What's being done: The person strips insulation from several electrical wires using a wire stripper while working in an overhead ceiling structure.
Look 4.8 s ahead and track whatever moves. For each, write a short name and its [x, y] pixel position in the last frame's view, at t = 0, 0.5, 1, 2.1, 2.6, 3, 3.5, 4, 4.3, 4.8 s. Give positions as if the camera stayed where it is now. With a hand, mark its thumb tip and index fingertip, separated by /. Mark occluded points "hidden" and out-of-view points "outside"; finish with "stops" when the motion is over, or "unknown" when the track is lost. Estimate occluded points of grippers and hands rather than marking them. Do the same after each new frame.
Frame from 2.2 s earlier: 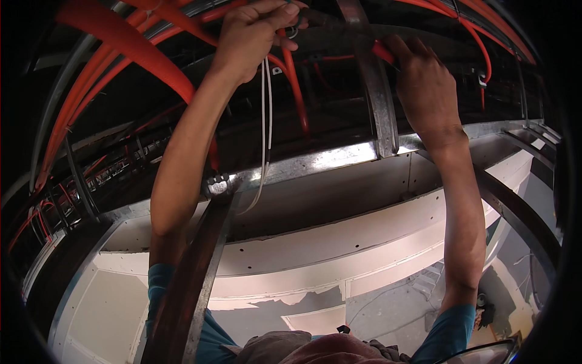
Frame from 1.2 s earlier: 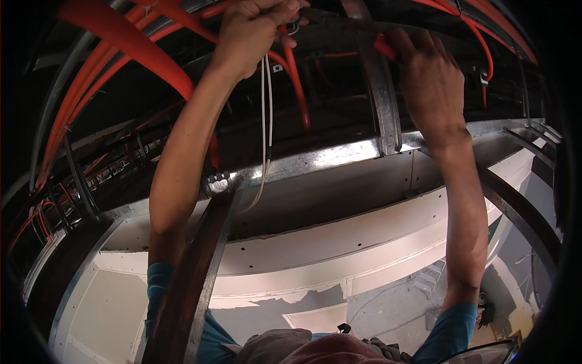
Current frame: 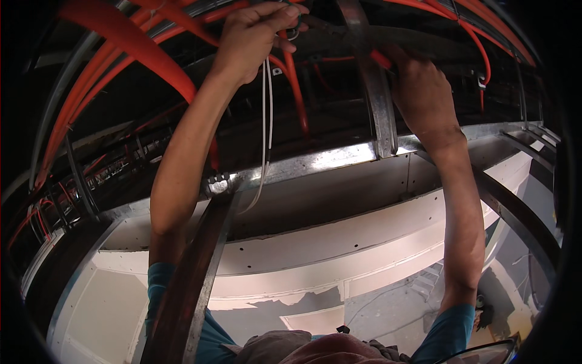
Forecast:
red and black wire stripper: [374, 54] [375, 51] [373, 51] [337, 82] [330, 84] [377, 58] [363, 67] [360, 63] [361, 63] [342, 75]
left hand: [294, 9]/[301, 12] [293, 8]/[300, 12] [293, 9]/[301, 13] [282, 10]/[288, 14] [282, 6]/[292, 12] [275, 10]/[285, 17] [275, 8]/[288, 13] [280, 8]/[290, 12] [276, 11]/[287, 11] [276, 10]/[290, 12]
right hand: [394, 68]/[384, 49] [404, 64]/[386, 45] [397, 62]/[386, 44] [332, 91]/[328, 115] [327, 85]/[315, 110] [373, 61]/[359, 71] [389, 83]/[376, 68] [386, 74]/[375, 63] [376, 73]/[373, 62] [337, 81]/[340, 91]

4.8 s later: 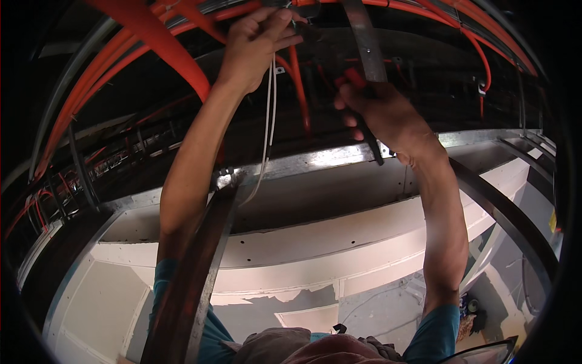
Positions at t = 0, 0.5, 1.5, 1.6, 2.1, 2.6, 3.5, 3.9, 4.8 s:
red and black wire stripper: [347, 77] [349, 83] [365, 61] [369, 60] [379, 34] [366, 58] [367, 78] [354, 21] [325, 10]
left hand: [287, 12]/[300, 14] [280, 13]/[293, 13] [284, 10]/[297, 15] [286, 9]/[299, 15] [287, 11]/[298, 17] [282, 13]/[295, 17] [282, 15]/[294, 17] [294, 30]/[302, 17] [296, 36]/[296, 25]
right hand: [343, 83]/[345, 93] [350, 95]/[354, 92] [394, 71]/[380, 55] [396, 68]/[385, 55] [401, 37]/[402, 29] [369, 70]/[371, 69] [362, 72]/[339, 87] [327, 32]/[324, 23] [308, 23]/[315, 13]

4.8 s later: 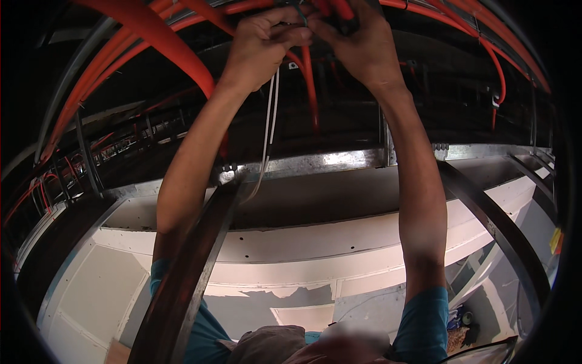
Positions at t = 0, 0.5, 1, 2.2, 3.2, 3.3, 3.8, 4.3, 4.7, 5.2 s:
red and black wire stripper: [338, 9] [335, 12] [335, 11] [329, 9] [348, 20] [352, 15] [347, 10] hidden hidden hidden
left hand: [308, 34]/[308, 23] [300, 35]/[306, 18] [302, 37]/[303, 19] [296, 12]/[304, 15] [294, 20]/[302, 15] [303, 23]/[309, 12] [316, 27]/[318, 23] [308, 25]/[311, 21] [303, 28]/[306, 27] [291, 34]/[297, 25]
right hand: [319, 22]/[327, 12] [315, 25]/[324, 11] [308, 24]/[314, 7] [311, 23]/[317, 4] [318, 25]/[326, 8] [327, 19]/[332, 3] [311, 13]/[323, 2] [313, 7]/outside [315, 9]/[327, 2] [314, 4]/outside

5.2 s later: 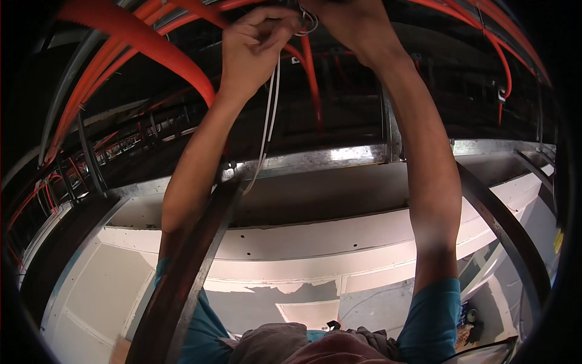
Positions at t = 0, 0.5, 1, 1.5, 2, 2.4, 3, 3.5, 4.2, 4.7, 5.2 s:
red and black wire stripper: hidden hidden outside [347, 19] [344, 18] [369, 16] [355, 97] [348, 92] [345, 69] [356, 68] [365, 121]
bunch of white and green wires: [273, 95] [269, 104] [271, 121] [275, 89] [280, 85] [279, 84] stops
left hand: [289, 29]/[295, 20] [299, 26]/[300, 21] [315, 74]/[311, 67] [301, 9]/outside [295, 9]/[300, 11] [296, 14]/[301, 18] [288, 15]/[299, 17] [289, 15]/[299, 18] outside/[299, 4] outside [235, 18]/[249, 2]
right hand: outside [307, 2]/[319, 4] [310, 2]/outside [316, 34]/[320, 28] [313, 24]/[321, 13] [335, 24]/[344, 13] [347, 100]/[346, 113] [336, 94]/[337, 104] [329, 75]/[334, 78] [347, 67]/[341, 78] [364, 119]/[349, 128]

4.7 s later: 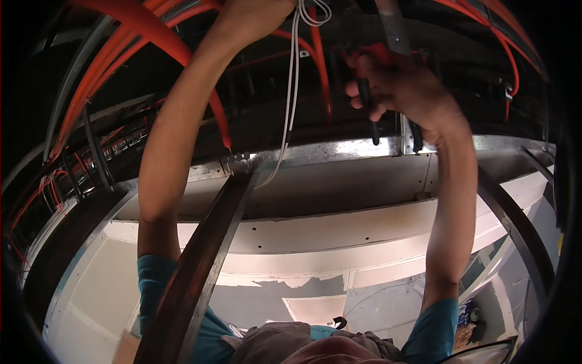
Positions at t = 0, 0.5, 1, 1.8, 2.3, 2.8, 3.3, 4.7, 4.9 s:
red and black wire stripper: [370, 59] [380, 112] [379, 124] [373, 103] [379, 91] [368, 66] [361, 49] [345, 54] [344, 56]
bunch of white and green wires: [294, 73] [293, 70] [295, 72] [297, 75] [309, 74] [306, 71] [306, 69] [305, 84] [305, 86]
left hand: outside [247, 8]/outside [272, 25]/[292, 16] [309, 24]/[313, 18] [312, 22]/[323, 17] [322, 13]/[323, 10] [326, 6]/[324, 4] [321, 16]/[319, 11] [323, 18]/[322, 12]
right hand: [361, 57]/[354, 70] [380, 110]/[364, 118] [372, 134]/[357, 143] [363, 111]/[354, 108] [366, 96]/[361, 96] [353, 76]/[353, 76] [356, 68]/[366, 58] [342, 72]/[355, 65] [339, 71]/[350, 65]

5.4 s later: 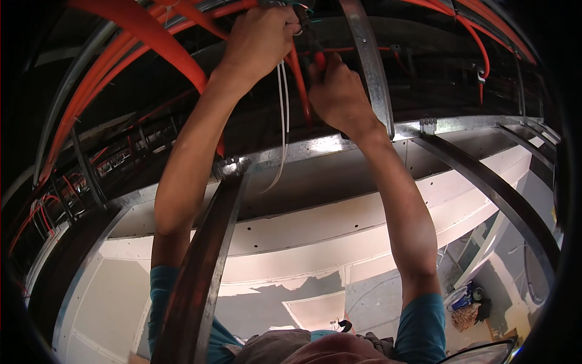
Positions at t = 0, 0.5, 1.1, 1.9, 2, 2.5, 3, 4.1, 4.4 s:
red and black wire stripper: [318, 58] [325, 53] [324, 66] [305, 58] [306, 58] [297, 35] [301, 36] [300, 75] [330, 70]
bunch of white and green wires: [284, 94] [278, 87] [277, 99] [276, 84] [277, 82] [277, 79] [280, 79] [288, 90] [289, 95]
left hand: [293, 27]/[293, 23] [290, 28]/[290, 21] [287, 41]/[298, 31] [273, 33]/[272, 32] [272, 31]/[271, 30] [258, 7]/[260, 10] [267, 6]/[266, 10] [279, 37]/[278, 33] [293, 35]/[294, 29]
right hand: [315, 69]/[327, 71] [321, 63]/[329, 62] [310, 66]/[315, 86] [315, 74]/[323, 70] [319, 71]/[323, 65] [308, 46]/[304, 23] [311, 49]/[310, 29] [294, 94]/[308, 94] [313, 65]/[323, 84]

